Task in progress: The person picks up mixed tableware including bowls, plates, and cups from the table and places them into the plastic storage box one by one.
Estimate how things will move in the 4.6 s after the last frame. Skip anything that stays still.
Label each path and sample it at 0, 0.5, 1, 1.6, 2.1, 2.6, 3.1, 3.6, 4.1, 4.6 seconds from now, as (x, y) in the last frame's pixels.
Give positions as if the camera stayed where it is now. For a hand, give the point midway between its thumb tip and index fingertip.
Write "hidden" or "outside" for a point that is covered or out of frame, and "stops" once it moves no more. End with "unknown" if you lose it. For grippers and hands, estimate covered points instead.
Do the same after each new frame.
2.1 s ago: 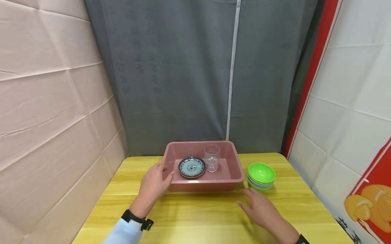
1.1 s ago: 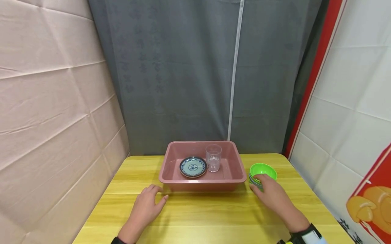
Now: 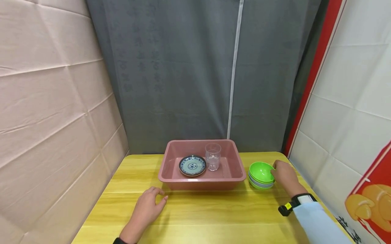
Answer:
green plastic bowl: (261, 171) (262, 171) (265, 169) (255, 172) (232, 181) (214, 188) (212, 190) (208, 192) (200, 180) (195, 160)
left hand: (165, 198) (165, 200) (164, 199) (166, 195) (183, 189) (198, 185) (196, 189) (192, 191) (184, 180) (180, 161)
right hand: (276, 171) (277, 170) (279, 168) (265, 170) (241, 177) (223, 183) (220, 185) (218, 185) (223, 193) (225, 203)

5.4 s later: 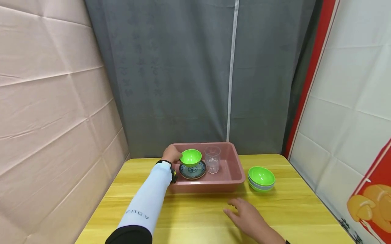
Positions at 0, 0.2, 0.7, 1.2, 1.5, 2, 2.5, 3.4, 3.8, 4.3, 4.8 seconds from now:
left hand: (179, 157) (181, 160) (181, 164) (181, 164) (182, 163) (183, 157) (175, 166) (174, 201) (173, 203) (175, 206) (177, 208)
right hand: (226, 210) (227, 210) (228, 210) (229, 210) (230, 211) (232, 209) (234, 203) (237, 199) (246, 189) (273, 174) (275, 176)

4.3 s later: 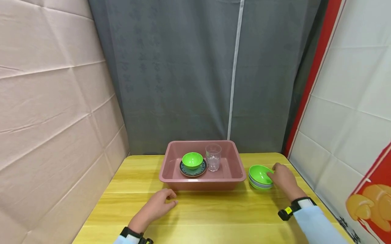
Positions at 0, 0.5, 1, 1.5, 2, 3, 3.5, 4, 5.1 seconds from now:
green plastic bowl: (261, 174) (260, 174) (261, 174) (264, 171) (262, 169) (223, 183) (212, 186) (208, 188) (193, 171)
left hand: (176, 203) (178, 205) (178, 206) (177, 206) (177, 203) (193, 189) (199, 183) (195, 185) (180, 169)
right hand: (273, 173) (275, 175) (276, 172) (278, 170) (274, 169) (233, 179) (222, 183) (219, 183) (221, 193)

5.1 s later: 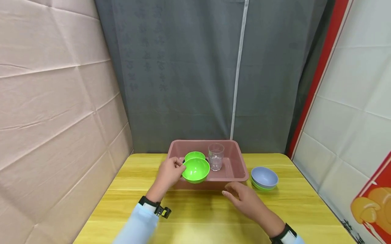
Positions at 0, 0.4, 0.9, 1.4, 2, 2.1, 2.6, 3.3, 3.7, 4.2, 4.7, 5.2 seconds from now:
green plastic bowl: (195, 170) (194, 158) (195, 150) (193, 155) stops
left hand: (182, 168) (182, 156) (184, 153) (181, 156) (183, 159) (183, 159) (183, 160) (183, 154) (173, 172) (171, 196) (167, 201) (168, 203)
right hand: (223, 193) (223, 201) (225, 204) (226, 208) (227, 209) (227, 210) (227, 211) (232, 208) (236, 205) (241, 202) (244, 202) (261, 184)

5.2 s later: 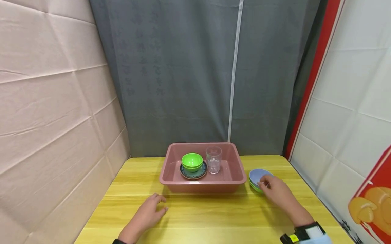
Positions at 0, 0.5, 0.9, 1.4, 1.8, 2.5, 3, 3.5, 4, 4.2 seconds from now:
light blue plastic bowl: (259, 176) (259, 176) (260, 178) (261, 178) (265, 176) (257, 176) (236, 183) (219, 190) (211, 196) (210, 199)
left hand: (166, 208) (170, 207) (169, 208) (169, 209) (170, 207) (172, 202) (182, 199) (193, 192) (198, 196) (196, 198)
right hand: (260, 186) (275, 179) (275, 178) (276, 179) (279, 177) (270, 175) (248, 181) (230, 186) (221, 192) (220, 194)

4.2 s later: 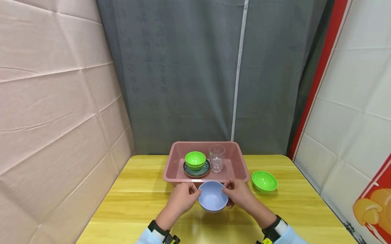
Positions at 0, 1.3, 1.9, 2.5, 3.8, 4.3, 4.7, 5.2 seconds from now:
light blue plastic bowl: (213, 197) (207, 194) (196, 175) (195, 153) stops
left hand: (198, 196) (191, 194) (182, 174) (182, 154) (184, 158) (184, 159) (184, 155) (175, 181)
right hand: (223, 192) (224, 190) (227, 201) (229, 205) (233, 211) (234, 213) (235, 207) (234, 205)

